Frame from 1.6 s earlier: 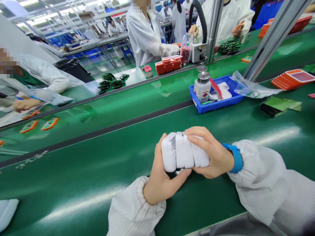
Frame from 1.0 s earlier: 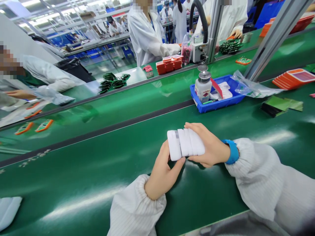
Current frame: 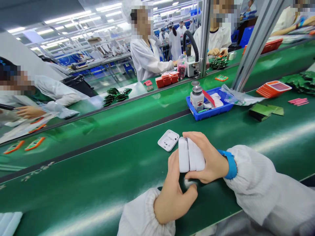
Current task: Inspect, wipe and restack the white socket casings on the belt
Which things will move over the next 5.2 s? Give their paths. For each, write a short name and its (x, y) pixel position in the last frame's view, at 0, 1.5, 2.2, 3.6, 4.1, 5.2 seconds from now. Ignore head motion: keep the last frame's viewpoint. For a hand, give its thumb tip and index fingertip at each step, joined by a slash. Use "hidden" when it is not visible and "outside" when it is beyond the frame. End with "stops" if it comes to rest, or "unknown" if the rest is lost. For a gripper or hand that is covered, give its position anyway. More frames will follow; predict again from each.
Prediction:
stack of white socket casings: (191, 155) (185, 154) (187, 155) (184, 153) (183, 153) (182, 155)
left hand: (192, 182)/(184, 147) (173, 157)/(176, 144) (171, 151)/(181, 145) (184, 163)/(174, 144) (182, 162)/(175, 143) (169, 149)/(182, 144)
right hand: (186, 176)/(188, 135) (187, 166)/(179, 140) (181, 177)/(189, 134) (191, 162)/(183, 134) (188, 162)/(183, 135) (184, 164)/(180, 139)

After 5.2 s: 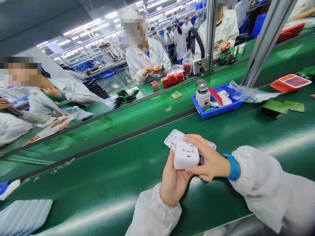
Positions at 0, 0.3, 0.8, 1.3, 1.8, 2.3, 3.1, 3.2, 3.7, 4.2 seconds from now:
stack of white socket casings: (187, 155) (187, 154) (172, 150) (167, 150) (145, 151) (74, 186) stops
white socket casing: (205, 151) (205, 151) (205, 151) (198, 153) (201, 149) (190, 149) (191, 156) (192, 155) (189, 149) (187, 147)
left hand: (174, 149)/(188, 143) (175, 149)/(193, 147) (181, 156)/(173, 142) (168, 157)/(165, 145) (147, 161)/(143, 153) (131, 157)/(119, 152) (186, 157)/(189, 157) (186, 156)/(189, 154) (184, 151)/(183, 144) (186, 152)/(178, 141)
right hand: (190, 164)/(185, 138) (200, 146)/(194, 127) (188, 169)/(183, 140) (192, 164)/(185, 149) (200, 156)/(195, 142) (198, 158)/(197, 158) (196, 160)/(190, 156) (200, 158)/(190, 156) (196, 155)/(193, 149) (195, 153)/(189, 148)

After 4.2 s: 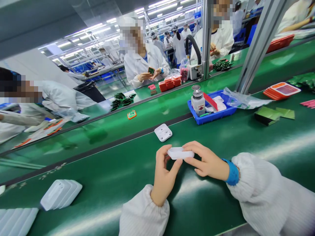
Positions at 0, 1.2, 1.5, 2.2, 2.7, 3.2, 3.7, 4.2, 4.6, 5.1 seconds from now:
white socket casing: (181, 153) (180, 153) (180, 152) (176, 156) (185, 159) (177, 157) (174, 161) (176, 161) (174, 163) (177, 180)
left hand: (179, 158)/(171, 147) (172, 153)/(176, 158) (172, 153)/(176, 159) (170, 156)/(183, 160) (185, 164)/(185, 160) (177, 157)/(176, 153) (169, 149)/(173, 155) (168, 149)/(172, 157) (167, 148)/(171, 153) (179, 155)/(182, 163)
right hand: (188, 160)/(183, 155) (185, 148)/(183, 144) (185, 149)/(182, 143) (184, 153)/(178, 152) (189, 163)/(182, 152) (183, 165)/(180, 151) (185, 158)/(179, 146) (185, 173)/(180, 152) (182, 173)/(176, 154) (180, 170)/(186, 170)

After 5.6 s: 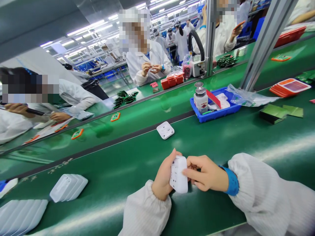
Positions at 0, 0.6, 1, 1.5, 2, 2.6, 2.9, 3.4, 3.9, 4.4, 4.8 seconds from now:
white socket casing: (165, 130) (165, 130) (165, 130) (164, 132) (166, 145) (160, 158) (159, 159) (158, 160) (167, 156) (177, 162) (177, 163)
white socket casing: (179, 174) (175, 168) (170, 161) (156, 159) (121, 164) stops
left hand: (175, 149)/(180, 159) (159, 150)/(175, 164) (176, 156)/(172, 159) (163, 158)/(159, 151) (146, 154)/(139, 143) (166, 164)/(158, 142) (166, 161)/(158, 146) (149, 150)/(156, 149) (165, 154)/(167, 163) (173, 159)/(181, 165) (179, 165)/(180, 172)
right hand: (183, 172)/(191, 176) (184, 180)/(189, 178) (184, 172)/(180, 163) (173, 144)/(166, 135) (172, 151)/(175, 151) (174, 165)/(170, 169) (174, 164)/(168, 169) (173, 163)/(167, 164) (174, 149)/(170, 146) (173, 153)/(170, 146) (174, 154)/(171, 151)

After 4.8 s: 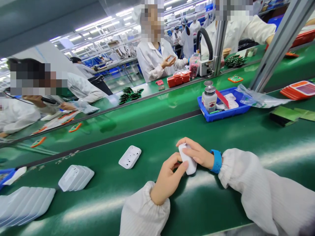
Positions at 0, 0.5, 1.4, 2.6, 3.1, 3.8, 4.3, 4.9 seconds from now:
white socket casing: (188, 159) (190, 159) (189, 159) (188, 160) (187, 159) (188, 152) (178, 149) (184, 157)
left hand: (188, 161)/(188, 169) (189, 164)/(192, 168) (188, 165)/(189, 171) (187, 164)/(188, 171) (184, 159)/(184, 172) (190, 163)/(188, 153) (181, 155)/(176, 145) (188, 165)/(189, 156)
right hand: (183, 150)/(179, 148) (184, 152)/(178, 149) (182, 152)/(178, 149) (182, 153)/(178, 149) (181, 151)/(177, 148) (183, 141)/(180, 143) (224, 106)/(223, 104) (221, 107)/(217, 92)

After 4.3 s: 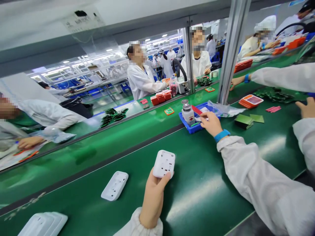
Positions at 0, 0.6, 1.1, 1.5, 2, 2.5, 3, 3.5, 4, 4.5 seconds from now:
white socket casing: (164, 165) (174, 170) (173, 174) (175, 176) (176, 177) (176, 177) (176, 177) (176, 177) (166, 171) (167, 169)
flat red card: (198, 112) (200, 111) (196, 121) (190, 138) (186, 166) (187, 168) (187, 169) (188, 168) (188, 153) (191, 156)
white wiping cloth: (206, 114) (206, 114) (206, 114) (206, 114) (206, 114) (206, 114) (206, 114) (206, 114) (206, 114) (199, 119)
left hand: (169, 170)/(165, 161) (177, 179)/(176, 169) (175, 179)/(175, 175) (177, 182)/(177, 176) (181, 185)/(180, 178) (182, 186)/(182, 177) (182, 186)/(182, 177) (182, 186)/(182, 177) (172, 175)/(168, 170) (172, 172)/(167, 168)
right hand: (201, 118)/(201, 117) (201, 119)/(195, 107) unknown

